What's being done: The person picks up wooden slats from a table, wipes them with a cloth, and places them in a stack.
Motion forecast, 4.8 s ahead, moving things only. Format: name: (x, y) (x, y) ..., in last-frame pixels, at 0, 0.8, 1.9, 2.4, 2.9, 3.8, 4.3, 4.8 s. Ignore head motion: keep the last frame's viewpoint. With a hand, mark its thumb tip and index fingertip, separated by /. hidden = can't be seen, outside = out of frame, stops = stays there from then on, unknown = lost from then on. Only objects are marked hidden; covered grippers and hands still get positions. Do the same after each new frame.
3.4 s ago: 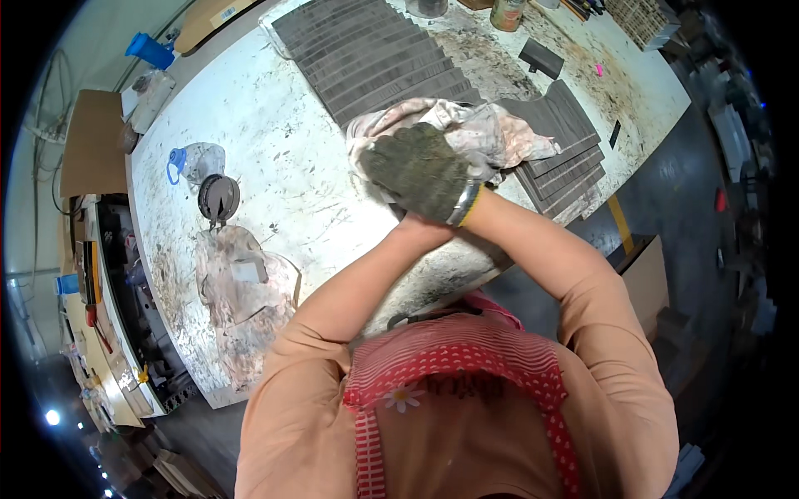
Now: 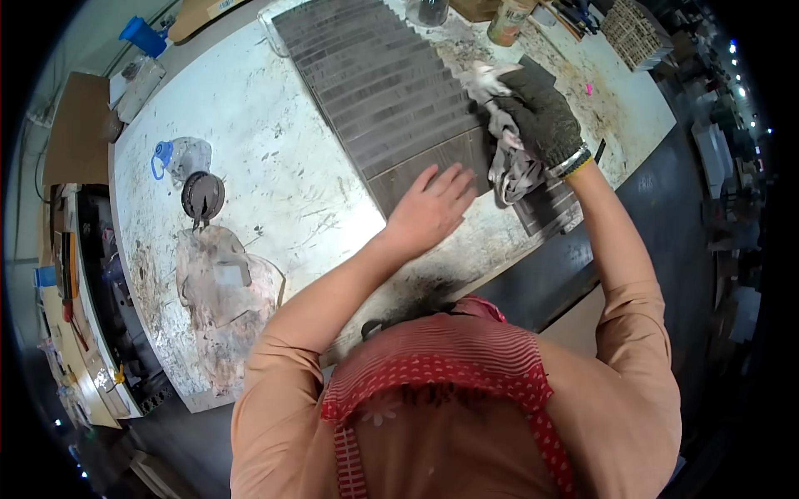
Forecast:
stained white wiping cloth: (506, 140) (405, 129) (456, 92) (467, 119) (428, 76) (416, 91) (417, 83) (467, 116)
left hand: (460, 214)/(471, 187) (426, 193)/(438, 175) (444, 204)/(455, 186) (450, 197)/(457, 176) (450, 196)/(463, 174) (451, 200)/(461, 180) (452, 199)/(464, 177) (400, 188)/(331, 152)
right hand: (500, 97)/(495, 78) (357, 182)/(348, 172) (467, 144)/(450, 117) (465, 116)/(442, 99) (412, 140)/(393, 127) (383, 155)/(362, 140) (430, 132)/(418, 117) (470, 115)/(453, 93)

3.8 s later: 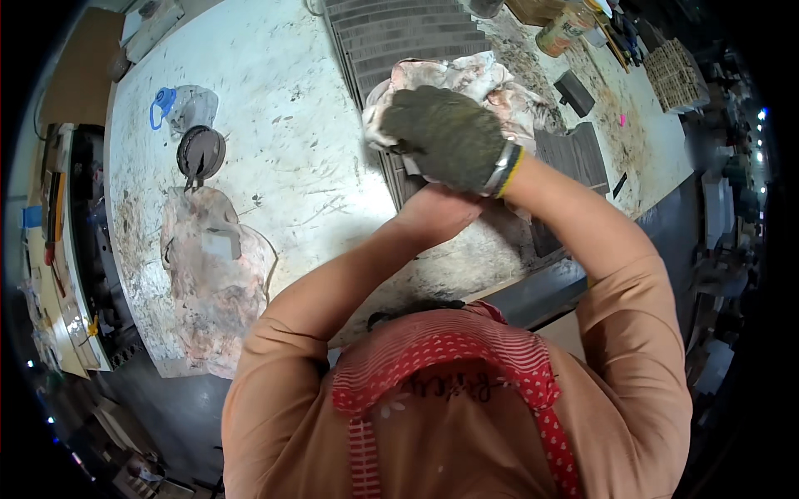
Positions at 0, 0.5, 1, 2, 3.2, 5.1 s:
stained white wiping cloth: (468, 85) (469, 77) (512, 124) (475, 73) (496, 94) (503, 105)
left hand: (472, 205)/(486, 186) (473, 204)/(490, 184) (425, 183)/(358, 128) (436, 184)/(370, 131) (437, 180)/(376, 126) (423, 184)/(371, 127)
right hand: (417, 145)/(396, 124) (470, 131)/(462, 113) (516, 125)/(504, 97) (481, 116)/(457, 94) (500, 114)/(484, 87) (500, 91)/(488, 73)

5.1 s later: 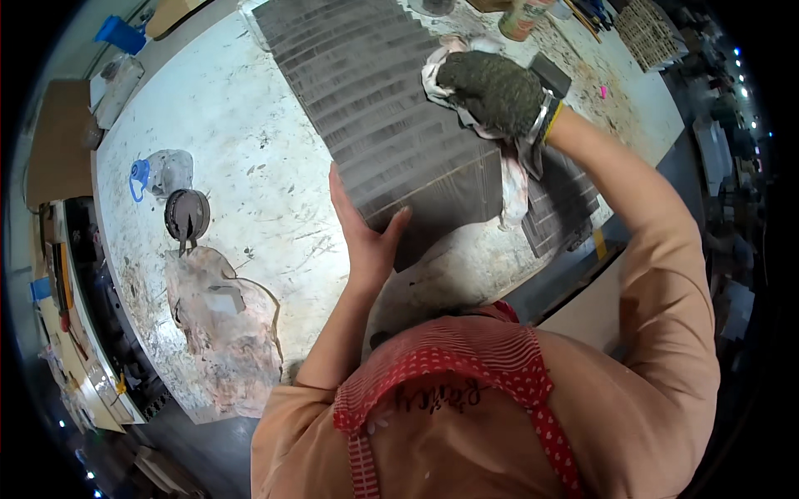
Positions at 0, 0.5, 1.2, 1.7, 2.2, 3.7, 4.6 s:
stained white wiping cloth: (467, 112) (418, 69) (407, 81) (439, 67) (471, 109) (406, 66) (501, 87)
left hand: (403, 209)/(339, 163) (407, 210)/(347, 163) (404, 206)/(337, 166) (405, 207)/(333, 161) (403, 202)/(332, 157) (384, 167)/(323, 131) (381, 159)/(318, 124)
right hand: (461, 98)/(445, 82) (434, 109)/(410, 99) (358, 154)/(336, 139) (411, 129)/(396, 117) (489, 132)/(469, 119) (353, 135)/(326, 123) (502, 72)/(485, 57)

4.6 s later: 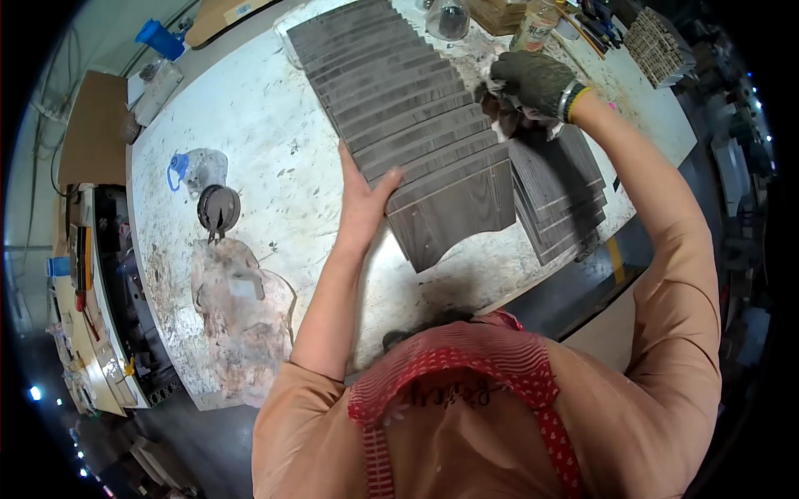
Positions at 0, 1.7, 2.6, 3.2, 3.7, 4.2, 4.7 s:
stained white wiping cloth: (506, 106) (426, 59) (425, 66) (430, 77) (467, 86) (440, 94) (423, 91)
left hand: (395, 169)/(343, 137) (378, 147)/(336, 124) (386, 144)/(340, 119) (386, 145)/(343, 118) (375, 137)/(326, 116) (384, 139)/(328, 120) (388, 140)/(335, 119)
right hand: (506, 92)/(490, 79) (417, 111)/(409, 101) (385, 119)/(375, 108) (378, 124)/(361, 112) (454, 64)/(440, 49) (421, 87)/(406, 81) (418, 89)/(401, 81)

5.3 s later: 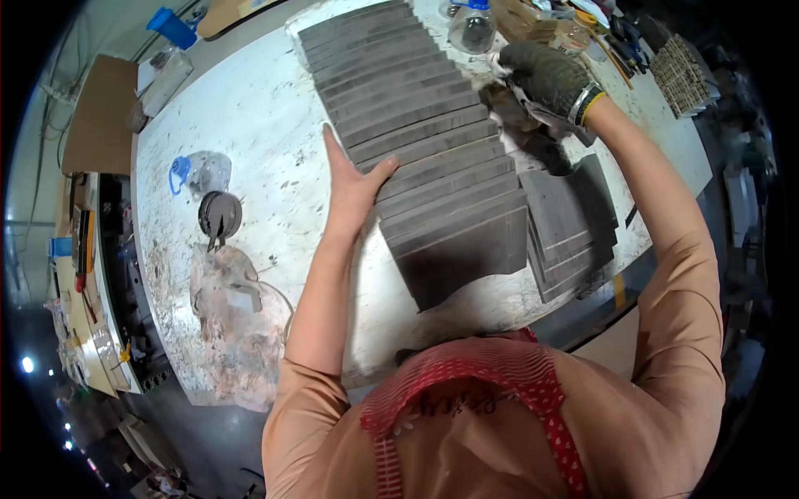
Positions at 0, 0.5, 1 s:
stained white wiping cloth: (531, 106) (531, 110) (419, 58)
left hand: (394, 154)/(331, 124) (384, 145)/(324, 124) (375, 140)/(335, 115)
right hand: (509, 78)/(489, 59) (512, 71)/(501, 57) (405, 119)/(389, 105)

